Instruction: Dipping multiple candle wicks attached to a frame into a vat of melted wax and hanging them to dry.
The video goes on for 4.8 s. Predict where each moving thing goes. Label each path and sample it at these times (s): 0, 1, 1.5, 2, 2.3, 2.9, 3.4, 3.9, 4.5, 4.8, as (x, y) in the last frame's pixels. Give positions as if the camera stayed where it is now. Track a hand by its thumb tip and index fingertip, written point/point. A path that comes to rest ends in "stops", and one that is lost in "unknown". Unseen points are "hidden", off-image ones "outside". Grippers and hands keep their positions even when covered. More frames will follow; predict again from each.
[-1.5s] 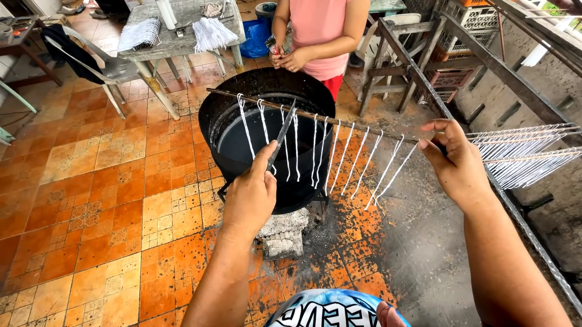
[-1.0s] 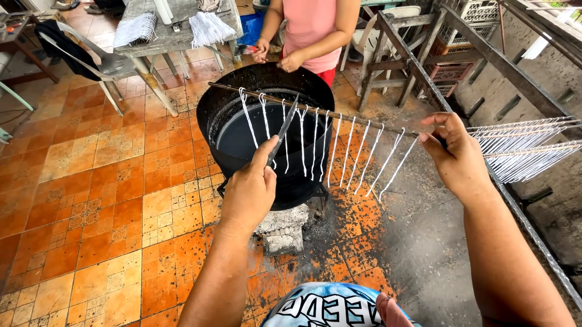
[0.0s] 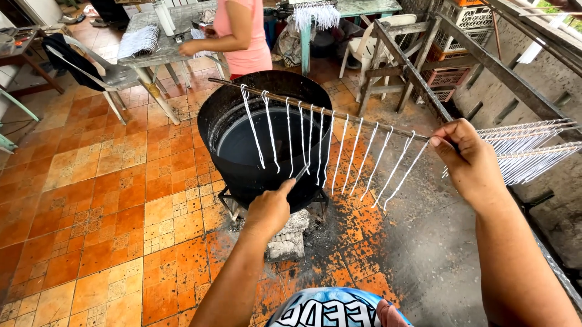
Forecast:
wooden stick with white wicks: (327, 113) (341, 158) (341, 184) (339, 188) (336, 187) (352, 175) (363, 153) (336, 164) (327, 159) (325, 155)
metal knife: (299, 174) (302, 210) (308, 226) (297, 238) (290, 245) (275, 260) (274, 170) (270, 166) (260, 177) (267, 181)
left hand: (277, 203)/(293, 179) (286, 234)/(296, 214) (299, 248)/(305, 235) (304, 250)/(306, 239) (295, 249)/(305, 235) (274, 277)/(273, 266) (263, 211)/(263, 180) (258, 205)/(262, 174) (246, 214)/(251, 184) (253, 213)/(261, 186)
right hand: (434, 141)/(437, 142) (419, 189)/(420, 189) (405, 214)/(404, 212) (399, 215)/(400, 213) (395, 215)/(396, 216) (420, 208)/(419, 204) (459, 183)/(459, 181) (430, 189)/(429, 187) (421, 188)/(420, 186) (421, 185)/(420, 183)

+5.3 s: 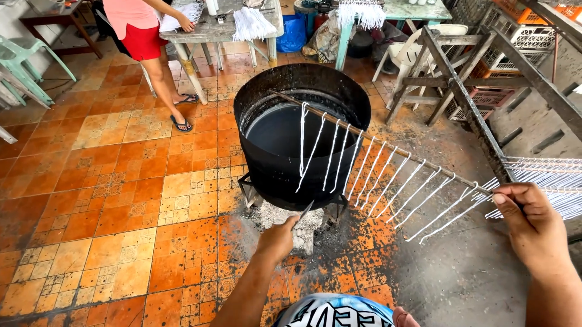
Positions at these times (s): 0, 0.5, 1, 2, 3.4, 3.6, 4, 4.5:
wooden stick with white wicks: (384, 144) (390, 159) (391, 166) (392, 163) (389, 159) (389, 165) (385, 194) (375, 204)
metal knife: (305, 212) (292, 156) (306, 152) (313, 154) (312, 147) (314, 154) (325, 178) (330, 185)
left hand: (279, 238)/(297, 217) (274, 195)/(280, 165) (284, 190)/(294, 159) (287, 192)/(299, 162) (291, 183)/(300, 155) (293, 187)/(303, 161) (304, 202)/(315, 182) (316, 203)/(325, 190)
right hand: (498, 199)/(498, 193) (502, 211)/(503, 206) (502, 220)/(503, 216) (503, 219)/(504, 215) (498, 213)/(499, 210) (497, 217)/(498, 213) (474, 243)/(474, 240) (438, 246)/(438, 244)

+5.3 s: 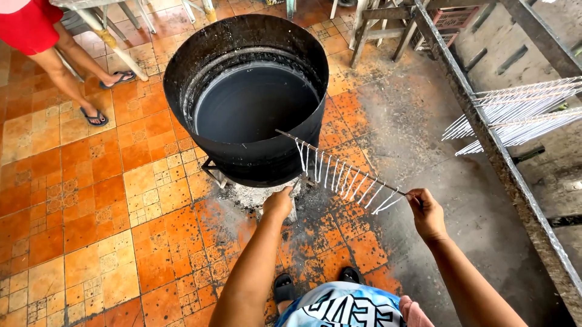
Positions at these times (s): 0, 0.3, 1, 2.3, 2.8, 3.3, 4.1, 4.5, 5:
wooden stick with white wicks: (344, 164) (344, 163) (348, 164) (376, 157) (375, 162) (396, 189) outside outside outside
metal knife: (295, 184) (293, 162) hidden (313, 94) (291, 100) (310, 98) (505, 75) outside outside
left hand: (286, 200)/(293, 189) (283, 189)/(288, 170) (292, 249)/(283, 237) (292, 154)/(296, 157) (278, 151)/(275, 146) (289, 148)/(289, 144) (487, 139)/(487, 135) (575, 77)/(581, 71) outside
right hand: (409, 196)/(409, 194) (410, 196)/(410, 194) (416, 196)/(416, 195) (489, 182)/(488, 181) (486, 188)/(486, 187) (517, 252)/(520, 249) outside outside outside

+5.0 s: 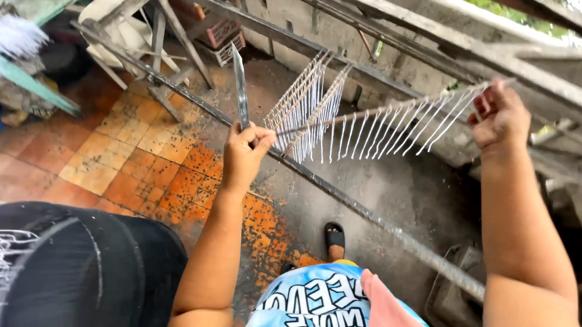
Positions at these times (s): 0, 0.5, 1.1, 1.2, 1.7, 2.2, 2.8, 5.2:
wooden stick with white wicks: (373, 112) (346, 124) (326, 113) (326, 115) (325, 118) (319, 109) (319, 109) hidden
metal knife: (241, 89) (270, 144) (264, 142) (264, 144) (260, 144) (246, 178) outside outside
left hand: (273, 139)/(271, 137) (295, 168)/(292, 166) (291, 161)/(287, 160) (291, 161)/(287, 161) (290, 161)/(285, 161) (272, 193)/(261, 185) outside outside
right hand: (494, 80)/(496, 84) (389, 80)/(394, 79) (355, 76)/(358, 72) (355, 77)/(357, 73) (354, 78)/(357, 75) (357, 87)/(364, 80) (269, 290)/(248, 278) outside

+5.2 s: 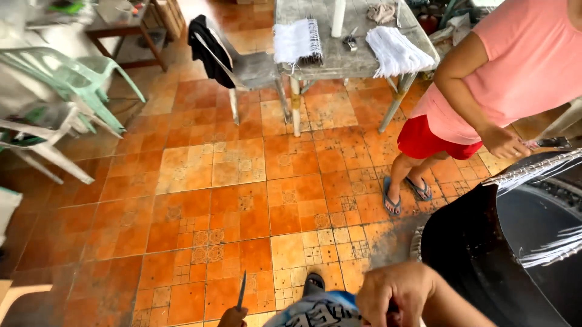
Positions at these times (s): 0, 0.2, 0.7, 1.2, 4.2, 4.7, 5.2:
metal knife: (242, 292) (256, 245) (280, 166) (297, 108) hidden hidden (356, 20)
right hand: outside (353, 218)/(352, 224) unknown

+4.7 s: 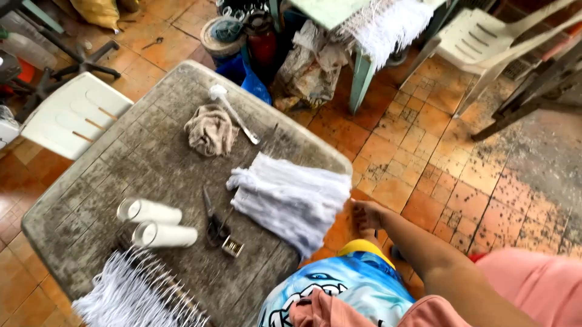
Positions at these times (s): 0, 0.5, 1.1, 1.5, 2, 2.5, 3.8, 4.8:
metal knife: hidden (209, 221) (325, 104) (345, 63) (312, 34) (304, 39) (320, 28) (383, 69)
wooden stick with white wicks: hidden hidden hidden hidden hidden hidden (373, 5) (443, 39)
right hand: (348, 199)/(350, 211) (399, 149)/(399, 154) (439, 128)/(435, 135) (457, 64)/(454, 71) (410, 9)/(408, 11) outside outside (483, 6)/(479, 5)

